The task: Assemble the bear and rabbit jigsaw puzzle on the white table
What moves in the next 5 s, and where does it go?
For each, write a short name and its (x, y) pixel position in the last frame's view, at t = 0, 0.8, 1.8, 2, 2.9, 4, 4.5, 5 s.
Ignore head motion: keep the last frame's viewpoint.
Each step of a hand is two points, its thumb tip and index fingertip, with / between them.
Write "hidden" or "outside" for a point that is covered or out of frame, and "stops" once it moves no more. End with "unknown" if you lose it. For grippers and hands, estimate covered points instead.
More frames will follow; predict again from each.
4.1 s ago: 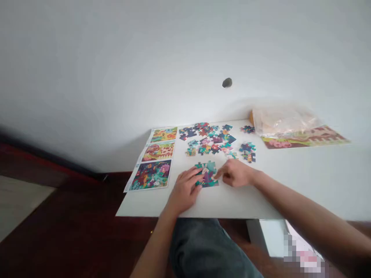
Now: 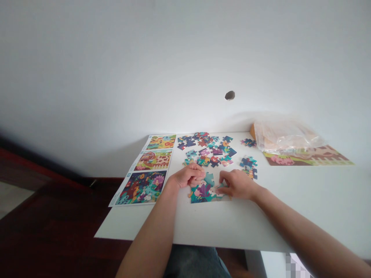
left hand: (205, 177)/(193, 178) (205, 177)/(193, 178) (206, 173)/(195, 175) (206, 174)/(195, 175) (206, 175)/(195, 176) (204, 177)/(194, 176) (200, 169)/(190, 170) (192, 156)/(183, 161)
right hand: (217, 190)/(221, 183) (221, 187)/(219, 184) (216, 200)/(216, 188) (217, 201)/(215, 188) (219, 190)/(227, 195) (219, 188)/(226, 192) (222, 181)/(226, 184) (227, 164)/(226, 163)

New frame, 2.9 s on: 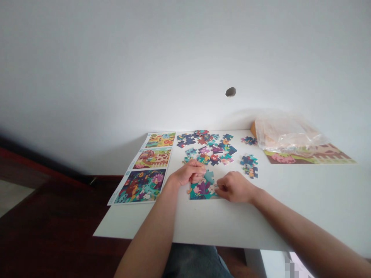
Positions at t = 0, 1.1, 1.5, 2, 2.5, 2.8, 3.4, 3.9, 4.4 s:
left hand: (206, 173)/(195, 174) (204, 175)/(194, 174) (200, 167)/(189, 168) (192, 154)/(183, 159) (197, 156)/(190, 161) (199, 157)/(192, 161) (201, 156)/(193, 161) (200, 154)/(194, 159) (197, 150)/(192, 156)
right hand: (219, 188)/(227, 193) (219, 186)/(226, 190) (223, 179)/(226, 182) (227, 162)/(226, 161) (225, 158)/(228, 158) (227, 159)/(227, 158) (231, 156)/(230, 154) (246, 157)/(247, 155) (233, 156)/(235, 156)

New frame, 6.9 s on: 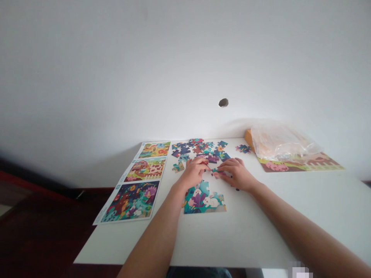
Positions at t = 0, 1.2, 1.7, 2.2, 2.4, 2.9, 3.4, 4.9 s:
yellow flower puzzle piece: hidden (197, 166) (198, 165) (217, 166) (217, 167) (217, 165) (218, 166) (218, 168)
left hand: (204, 169)/(211, 172) (196, 166)/(202, 162) (197, 159)/(200, 154) (215, 168)/(216, 167) (214, 167)/(214, 166) (213, 163)/(213, 161) (213, 165)/(213, 165) (217, 170)/(212, 166)
right hand: (220, 176)/(217, 172) (224, 169)/(221, 168) (226, 168)/(222, 166) (219, 169)/(219, 169) (219, 169)/(221, 175) (219, 170)/(218, 155) (216, 173)/(218, 162) (217, 171)/(219, 169)

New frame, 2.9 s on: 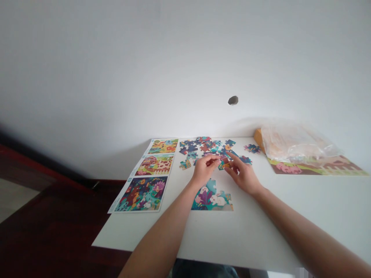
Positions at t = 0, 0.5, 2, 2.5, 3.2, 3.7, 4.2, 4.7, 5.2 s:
white rabbit puzzle piece: (222, 202) (222, 202) (222, 202) (222, 202) (222, 202) (227, 196) (228, 190) stops
joined puzzle section with rabbit and purple plant: (204, 197) (204, 197) (204, 197) (204, 197) (204, 197) (209, 193) (215, 187) (220, 186) (220, 187)
yellow flower puzzle piece: (225, 163) (225, 164) (226, 167) (221, 170) (220, 169) (208, 164) (206, 169) (205, 187) (204, 188)
left hand: (220, 161)/(220, 159) (221, 163)/(221, 163) (225, 168)/(220, 164) (222, 164)/(218, 163) (220, 164)/(219, 160) (209, 157)/(209, 156) (210, 162)/(210, 161) (206, 177)/(210, 176) (209, 182)/(211, 179)
right hand: (227, 168)/(226, 154) (223, 171)/(225, 160) (225, 170)/(226, 168) (225, 170)/(229, 171) (225, 171)/(225, 173) (225, 189)/(218, 182) (221, 202)/(214, 183) (226, 198)/(218, 180) (226, 200)/(218, 182)

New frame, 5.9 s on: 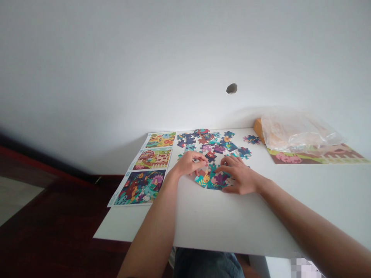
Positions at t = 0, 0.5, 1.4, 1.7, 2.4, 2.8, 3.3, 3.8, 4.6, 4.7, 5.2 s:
yellow flower puzzle piece: (203, 179) (201, 182) (203, 184) (202, 185) (203, 183) (201, 185) stops
left hand: (207, 165)/(209, 165) (209, 179)/(206, 175) (204, 187)/(203, 184) (204, 188)/(205, 184) (210, 179)/(207, 177) (218, 175)/(213, 176) (194, 151)/(194, 148) (196, 156)/(196, 152) (214, 173)/(218, 170) (213, 173)/(218, 170) (211, 174)/(217, 174)
right hand: (224, 191)/(216, 173) (224, 191)/(216, 174) (225, 192)/(216, 174) (225, 191)/(216, 174) (223, 192)/(215, 175) (222, 193)/(214, 176) (222, 181)/(215, 171) (235, 160)/(229, 160) (246, 157)/(240, 154) (250, 157)/(243, 155) (242, 169)/(245, 167)

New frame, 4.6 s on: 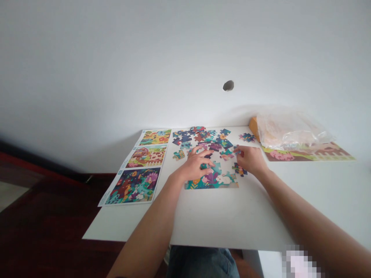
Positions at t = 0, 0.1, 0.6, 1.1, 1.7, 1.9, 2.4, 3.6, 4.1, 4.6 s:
teal puzzle piece: (227, 155) (227, 155) (227, 155) (227, 155) (232, 153) (232, 153) (231, 154) (219, 171) stops
navy and teal puzzle piece: (238, 151) (240, 150) (240, 149) (240, 149) (243, 144) stops
left hand: (210, 171)/(213, 168) (209, 171)/(214, 168) (207, 172)/(212, 171) (206, 161)/(208, 158) (207, 165)/(210, 161) (209, 170)/(211, 166) (209, 173)/(210, 169) stops
right hand: (242, 155)/(235, 152) (245, 154)/(238, 152) (238, 166)/(240, 165) (237, 153)/(244, 149) (241, 147)/(246, 143) (234, 153)/(239, 148) (234, 156)/(237, 150) (232, 177)/(220, 174) (231, 173)/(222, 170) (233, 170)/(226, 176)

